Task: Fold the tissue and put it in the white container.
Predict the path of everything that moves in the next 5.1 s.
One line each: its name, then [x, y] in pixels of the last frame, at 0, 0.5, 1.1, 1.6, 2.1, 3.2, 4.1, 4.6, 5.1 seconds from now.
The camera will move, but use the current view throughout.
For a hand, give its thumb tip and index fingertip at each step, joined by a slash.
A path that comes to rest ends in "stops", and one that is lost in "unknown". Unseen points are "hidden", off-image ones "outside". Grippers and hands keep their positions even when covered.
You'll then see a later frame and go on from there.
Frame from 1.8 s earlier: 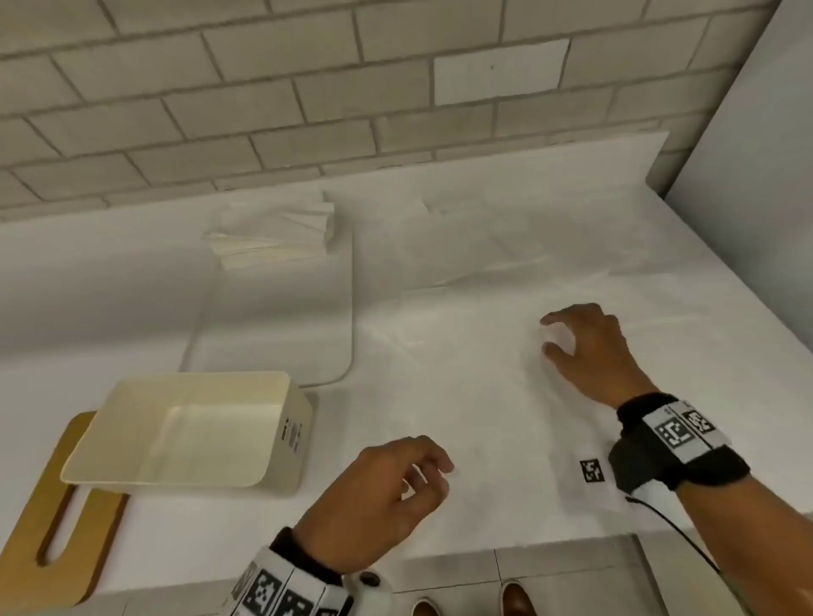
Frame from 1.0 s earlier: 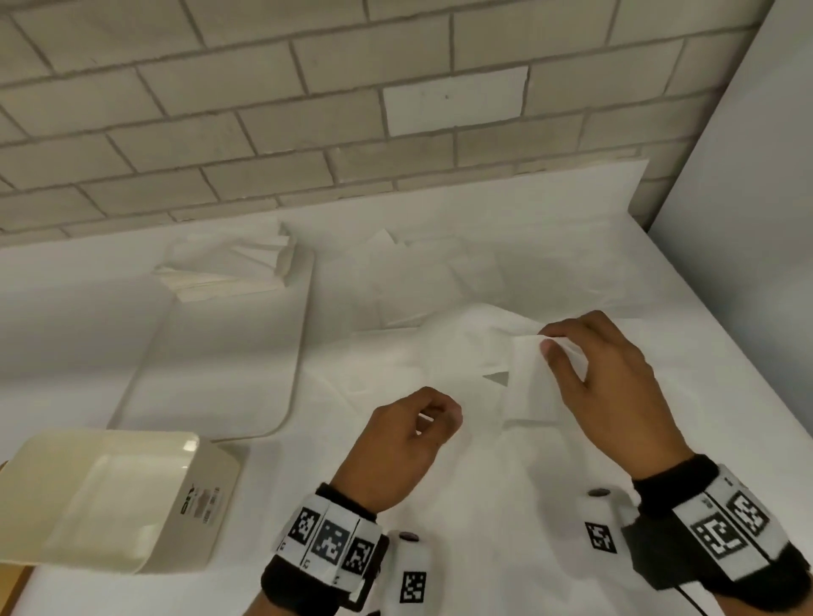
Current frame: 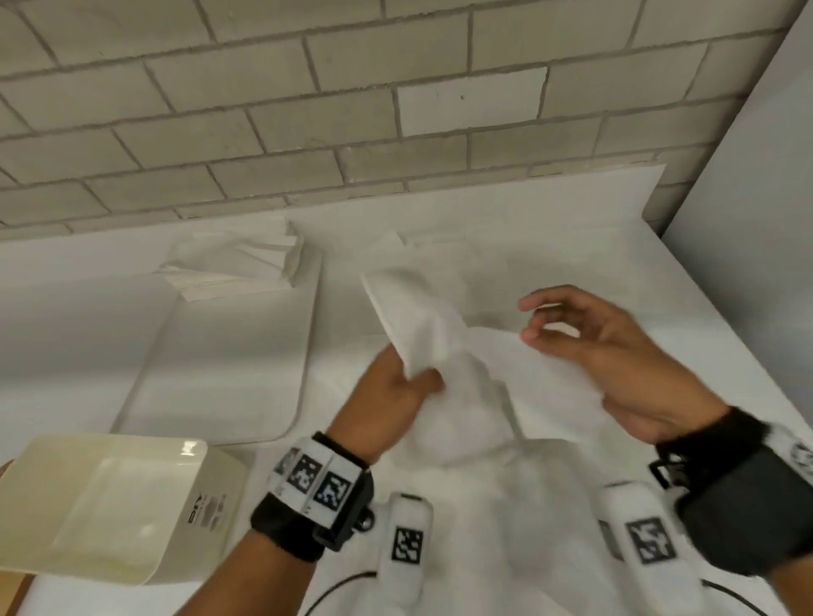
white plastic container: [114, 508] [114, 508] [114, 508] [114, 508] [114, 508] [94, 517] [124, 500] stops
white tissue sheets: [470, 368] [413, 405] [406, 442] [386, 423] [392, 460] [100, 511] [154, 500] stops
white tissue sheets: hidden hidden hidden hidden hidden hidden hidden [387, 509] [399, 446]
left hand: [444, 376]/[457, 348] [415, 413]/[404, 391] [379, 442]/[399, 414] [355, 426]/[371, 408] [360, 463]/[373, 445] outside outside [362, 509]/[373, 482] [412, 487]/[404, 428]
right hand: [522, 341]/[517, 312] [422, 388]/[429, 410] [402, 425]/[409, 386] [388, 451]/[391, 417] [392, 478]/[379, 432] [133, 529]/[139, 482] [229, 525]/[249, 457] [410, 457]/[399, 455] [448, 361]/[446, 386]

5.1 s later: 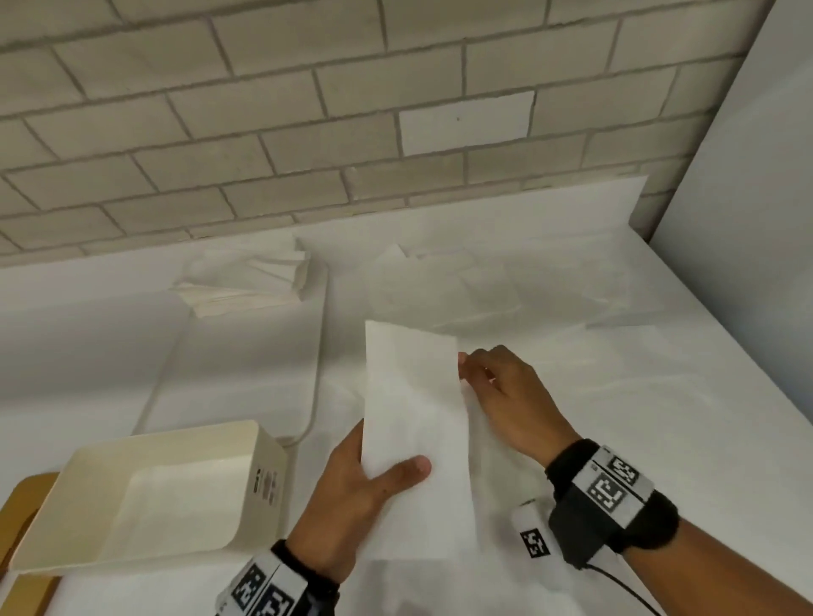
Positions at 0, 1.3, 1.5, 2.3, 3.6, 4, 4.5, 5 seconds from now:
white tissue sheets: [417, 438] [378, 513] [375, 526] [366, 497] [153, 511] [173, 503] stops
left hand: [433, 472]/[420, 421] [367, 469]/[380, 448] [360, 486]/[379, 471] [343, 497]/[358, 455] [88, 535]/[102, 517] [160, 580]/[187, 583] [421, 539]/[447, 551] [424, 503]/[451, 512]
right hand: [459, 357]/[457, 383] [360, 500]/[378, 430] [382, 482]/[373, 439] [377, 503]/[361, 446] [221, 474]/[199, 474] [452, 470]/[434, 425] [508, 455]/[497, 413] [535, 499]/[495, 445]

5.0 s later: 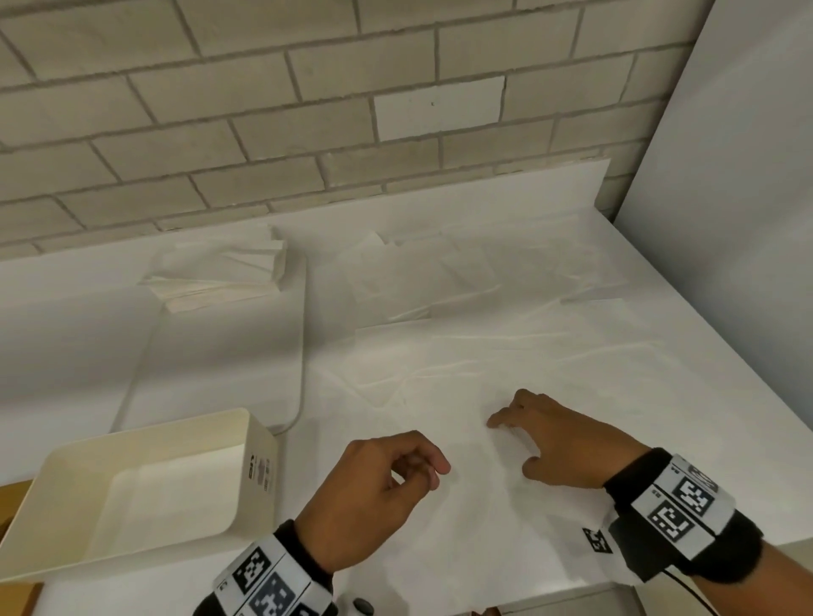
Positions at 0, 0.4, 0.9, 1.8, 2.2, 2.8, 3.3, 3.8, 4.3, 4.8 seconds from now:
white tissue sheets: [476, 483] [476, 483] [572, 460] [375, 443] [375, 452] [282, 435] [355, 513] [365, 475] [356, 451] [377, 442]
left hand: [423, 472]/[449, 477] [493, 480]/[501, 454] [525, 580]/[532, 523] [372, 418]/[377, 397] [347, 427]/[358, 406] [268, 397]/[282, 375] [305, 472]/[321, 449] [353, 418]/[378, 402] [364, 443]/[365, 428] [372, 439]/[381, 425]
right hand: [524, 462]/[484, 416] [513, 441]/[511, 421] [558, 440]/[529, 434] [458, 405]/[477, 390] [492, 405]/[474, 386] [419, 466]/[427, 438] [473, 421]/[454, 412] [403, 459]/[401, 392] [401, 453]/[381, 382] [402, 444]/[385, 398]

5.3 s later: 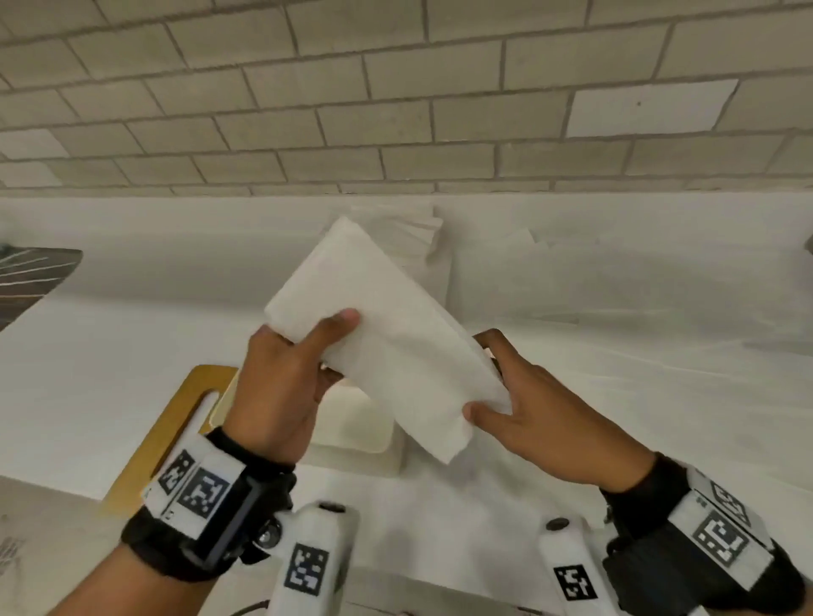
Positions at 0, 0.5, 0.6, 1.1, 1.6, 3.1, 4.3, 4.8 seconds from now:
white tissue sheets: [387, 337] [312, 402] [313, 406] [325, 412] stops
white tissue sheets: hidden hidden hidden hidden hidden [569, 493] [552, 460] [622, 479]
left hand: [352, 313]/[345, 282] [253, 393]/[272, 332] [263, 396]/[280, 352] [268, 377]/[277, 374] [291, 399]/[338, 405] [555, 468]/[575, 454] [574, 439]/[562, 424] [578, 417]/[597, 436]
right hand: [464, 399]/[455, 357] [374, 402]/[339, 361] [372, 405]/[345, 372] [348, 393]/[341, 391] [635, 450]/[607, 424] [606, 468]/[589, 452] [675, 417]/[662, 381] [752, 380]/[724, 372]

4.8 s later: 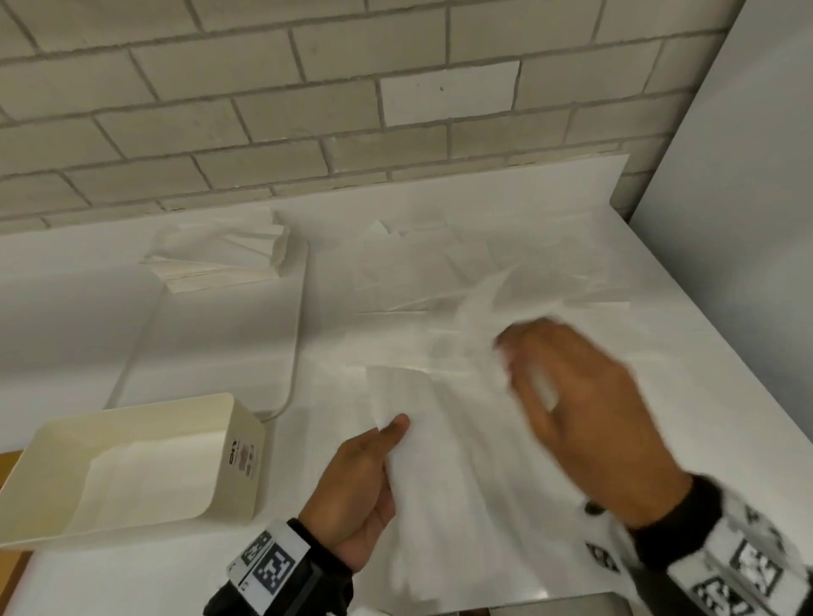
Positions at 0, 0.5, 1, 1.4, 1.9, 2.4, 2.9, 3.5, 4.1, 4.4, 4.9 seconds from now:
white tissue sheets: [438, 476] [362, 478] [344, 494] [346, 492] [352, 479] [407, 454] [429, 459] [431, 428] [61, 399] [110, 470] [120, 484]
left hand: [405, 419]/[431, 430] [355, 440]/[347, 424] [336, 462]/[336, 447] [335, 458]/[337, 445] [335, 454]/[344, 438] [404, 421]/[381, 383] [395, 435]/[408, 396] [409, 430]/[414, 434] outside [27, 480]/[5, 401] [25, 510]/[30, 485]
right hand: [521, 357]/[502, 353] [417, 389]/[421, 396] [438, 399]/[433, 391] [441, 413]/[441, 416] [430, 403]/[434, 401] [430, 441]/[419, 400] [429, 434]/[432, 399] [437, 436]/[427, 401] [191, 406]/[160, 370] [185, 444]/[145, 412] [190, 462]/[184, 448]

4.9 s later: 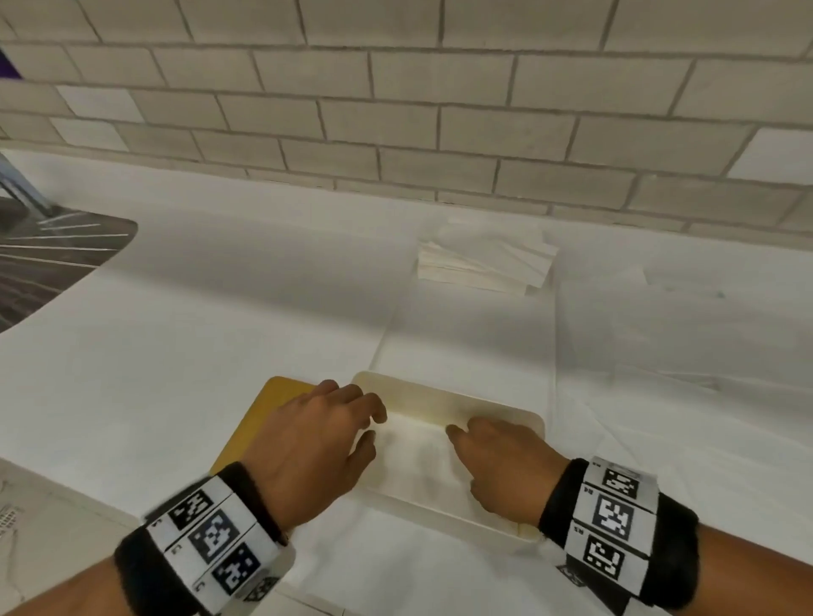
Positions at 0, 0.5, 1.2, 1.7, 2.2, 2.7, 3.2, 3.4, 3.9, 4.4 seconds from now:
white tissue sheets: [417, 460] [439, 463] stops
left hand: [365, 456]/[379, 436] outside outside outside outside [809, 455]/[790, 438] outside outside outside outside
right hand: [489, 468]/[467, 446] outside/[789, 458] outside outside outside outside outside outside outside outside

